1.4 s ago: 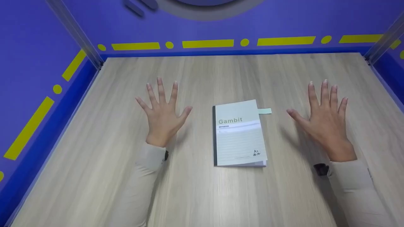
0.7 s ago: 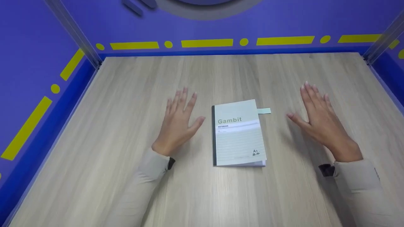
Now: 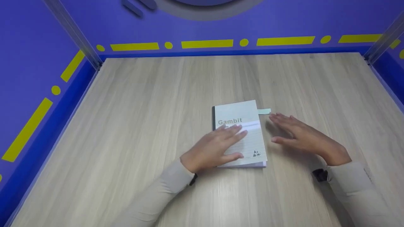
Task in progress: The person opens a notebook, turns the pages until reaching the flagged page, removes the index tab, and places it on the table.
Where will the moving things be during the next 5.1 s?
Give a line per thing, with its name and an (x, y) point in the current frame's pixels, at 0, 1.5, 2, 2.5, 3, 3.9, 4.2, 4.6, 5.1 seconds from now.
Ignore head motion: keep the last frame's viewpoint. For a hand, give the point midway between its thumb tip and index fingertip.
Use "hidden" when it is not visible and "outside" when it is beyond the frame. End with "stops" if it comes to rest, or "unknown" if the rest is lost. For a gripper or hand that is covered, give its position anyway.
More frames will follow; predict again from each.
pale green Gambit notebook: (239, 134) (240, 132) (239, 131) (239, 131) (240, 130) (232, 129) (228, 127) (222, 126) (218, 127)
left hand: (246, 145) (254, 155) (248, 151) (239, 144) (221, 136) (202, 123) (195, 119) (187, 116) (178, 122)
right hand: (273, 130) (260, 140) (259, 141) (259, 141) (262, 139) stops

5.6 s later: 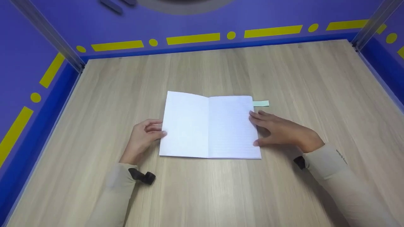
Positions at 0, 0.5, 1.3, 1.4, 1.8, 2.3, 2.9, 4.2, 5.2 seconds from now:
left hand: (167, 130) (167, 132) (167, 133) (167, 133) (168, 131) (167, 128) (171, 121) (236, 152) (232, 151)

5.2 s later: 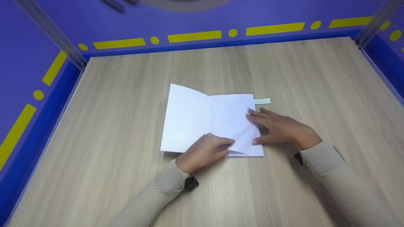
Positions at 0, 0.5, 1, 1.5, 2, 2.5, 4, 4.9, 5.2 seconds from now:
pale green Gambit notebook: (211, 123) (211, 123) (212, 123) (212, 123) (212, 123) (213, 123) (221, 119) stops
left hand: (234, 149) (230, 144) (223, 137) (212, 123) (202, 116) (192, 118) (179, 126) stops

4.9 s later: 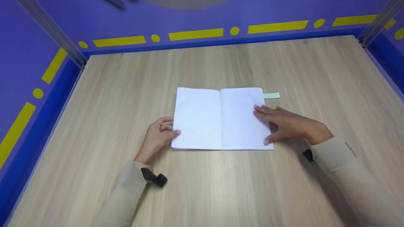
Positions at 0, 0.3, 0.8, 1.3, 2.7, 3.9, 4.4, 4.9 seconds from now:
left hand: (179, 129) (179, 128) (179, 128) (182, 123) (252, 141) (247, 136) (240, 131) (231, 124)

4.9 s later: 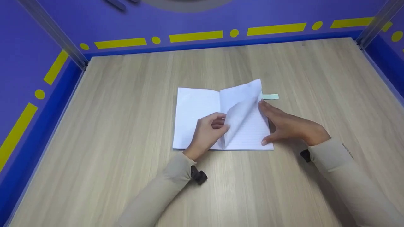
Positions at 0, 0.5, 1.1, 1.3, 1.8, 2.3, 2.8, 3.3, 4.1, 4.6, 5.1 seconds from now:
left hand: (231, 124) (219, 110) (206, 109) (201, 110) (192, 114) (186, 121) (182, 125) (181, 128) stops

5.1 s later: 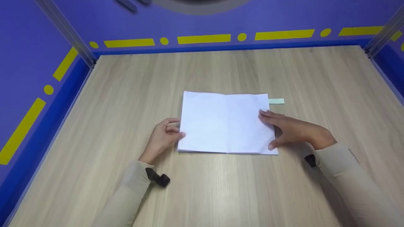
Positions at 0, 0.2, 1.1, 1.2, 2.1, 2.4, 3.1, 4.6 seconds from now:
left hand: (185, 130) (185, 130) (184, 129) (182, 127) (230, 136) (245, 141) (254, 145) (249, 140)

